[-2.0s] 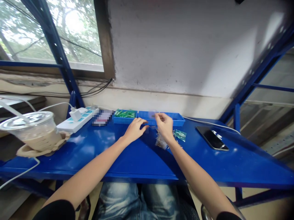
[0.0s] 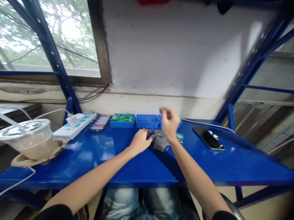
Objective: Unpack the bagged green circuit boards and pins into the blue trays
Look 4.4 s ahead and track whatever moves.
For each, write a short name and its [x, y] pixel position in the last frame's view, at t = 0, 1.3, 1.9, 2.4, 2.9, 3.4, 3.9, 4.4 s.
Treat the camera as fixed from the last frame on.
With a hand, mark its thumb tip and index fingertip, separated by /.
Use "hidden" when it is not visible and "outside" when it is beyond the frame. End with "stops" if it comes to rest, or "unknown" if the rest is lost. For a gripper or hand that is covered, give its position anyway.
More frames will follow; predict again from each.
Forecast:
small clear pin bag: hidden [148, 123] [144, 122] [161, 135] hidden hidden hidden hidden
small clear pin bag: hidden hidden hidden hidden [144, 128] [142, 125] [148, 121] hidden
small clear pin bag: hidden hidden hidden hidden [147, 143] [147, 143] [147, 143] [143, 135]
left hand: [155, 135]/[153, 134] [145, 128]/[147, 128] [142, 123]/[143, 123] [160, 144]/[155, 138] [145, 129]/[143, 129] [142, 121]/[144, 127] [148, 131]/[149, 127] [143, 136]/[143, 133]
right hand: [163, 111]/[161, 111] [150, 124]/[151, 119] [147, 123]/[144, 125] [172, 108]/[170, 105] [150, 121]/[150, 133] [147, 125]/[145, 125] [152, 119]/[151, 122] [149, 123]/[150, 126]

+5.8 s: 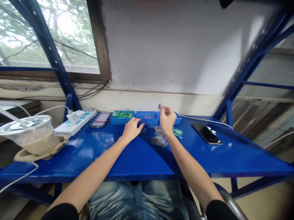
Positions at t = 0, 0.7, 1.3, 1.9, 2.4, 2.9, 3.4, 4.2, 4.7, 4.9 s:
pile of metal pins: [168, 133] [168, 133] [168, 133] [168, 133] [168, 133] [168, 133] [168, 133] [168, 133] [169, 137] [171, 139]
small clear pin bag: hidden [144, 123] [140, 121] [159, 131] hidden hidden hidden hidden hidden hidden
small clear pin bag: hidden hidden hidden hidden [145, 119] [143, 121] [146, 118] [158, 129] hidden hidden
left hand: [144, 124]/[142, 121] [140, 124]/[142, 124] [139, 118]/[140, 120] [152, 130]/[153, 122] [142, 121]/[143, 120] [142, 117]/[144, 121] [145, 122]/[147, 121] [150, 125]/[151, 119] [163, 130]/[162, 128] [165, 130]/[164, 127]
right hand: [162, 107]/[160, 108] [145, 118]/[144, 125] [145, 123]/[141, 122] [171, 99]/[169, 99] [149, 116]/[148, 126] [149, 121]/[145, 120] [148, 117]/[147, 121] [155, 105]/[153, 108] [168, 127]/[168, 125] [165, 128]/[164, 125]

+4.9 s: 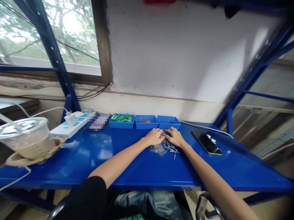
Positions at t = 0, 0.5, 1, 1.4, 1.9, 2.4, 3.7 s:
pile of metal pins: [170, 146] [168, 149] [167, 151] [161, 151] [160, 147] stops
pile of clear plastic bags: [158, 149] [154, 156] [155, 158] [149, 147] stops
left hand: [165, 137]/[164, 133] [157, 146]/[156, 136] [158, 170]/[158, 142] [152, 153]/[151, 136] [140, 127]/[138, 121] [136, 125]/[137, 124] [144, 135]/[143, 135]
right hand: [164, 134]/[163, 131] [156, 136]/[158, 131] [156, 132]/[158, 133] [150, 129]/[150, 134] [156, 126]/[157, 121] [156, 128]/[156, 123] [155, 128]/[155, 124]

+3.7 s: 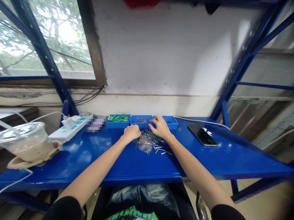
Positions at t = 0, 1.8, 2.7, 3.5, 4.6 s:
right hand: [150, 125]/[150, 122] [153, 131]/[150, 130] [148, 131]/[147, 130] [158, 118]/[159, 117] [148, 124]/[148, 125]

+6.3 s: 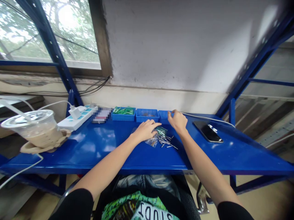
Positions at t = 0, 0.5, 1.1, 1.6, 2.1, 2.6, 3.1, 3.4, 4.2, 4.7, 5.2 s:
bag of green circuit boards: [161, 131] [150, 118] [153, 114] [146, 113] [147, 115] [125, 108] [131, 108] hidden hidden hidden hidden
small clear pin bag: hidden hidden hidden hidden hidden hidden hidden hidden [145, 126] [147, 121] [145, 117]
left hand: [156, 131]/[160, 124] [147, 116]/[148, 115] [146, 121]/[146, 125] [146, 115]/[148, 112] [146, 113]/[149, 118] [119, 108]/[123, 106] [126, 117]/[128, 116] [134, 116]/[136, 113] [143, 127]/[142, 125] [144, 123]/[145, 124] [143, 118]/[143, 118]
right hand: [169, 112]/[171, 113] [153, 117]/[152, 118] [158, 116]/[156, 114] [155, 116]/[150, 116] [152, 119]/[148, 118] [162, 119]/[156, 117] [154, 124]/[149, 122] [148, 133]/[147, 129] [157, 122]/[153, 121] [149, 118]/[148, 121] [148, 123]/[144, 121]

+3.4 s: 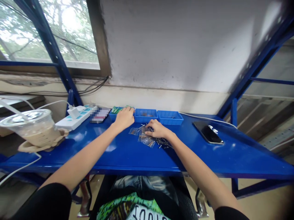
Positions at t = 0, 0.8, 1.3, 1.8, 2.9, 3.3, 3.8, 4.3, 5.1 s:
small clear pin bag: hidden [143, 126] [144, 122] [142, 118] [141, 99] hidden hidden hidden hidden
small clear pin bag: [134, 131] [134, 131] [134, 131] [134, 131] [134, 131] [132, 131] [127, 133] [129, 131] [142, 119]
left hand: [131, 117]/[134, 113] [141, 127]/[140, 125] [142, 124]/[143, 125] [141, 119]/[141, 118] [142, 102]/[141, 100] [132, 136]/[134, 129] [132, 133]/[132, 128] [128, 136]/[129, 130] [142, 122]/[142, 116]
right hand: [146, 134]/[146, 130] [155, 122]/[151, 122] [146, 119]/[146, 122] [145, 123]/[142, 121] [154, 117]/[152, 116] [154, 117]/[152, 119] [150, 121]/[148, 122] [148, 123]/[147, 124] [145, 121]/[146, 122]

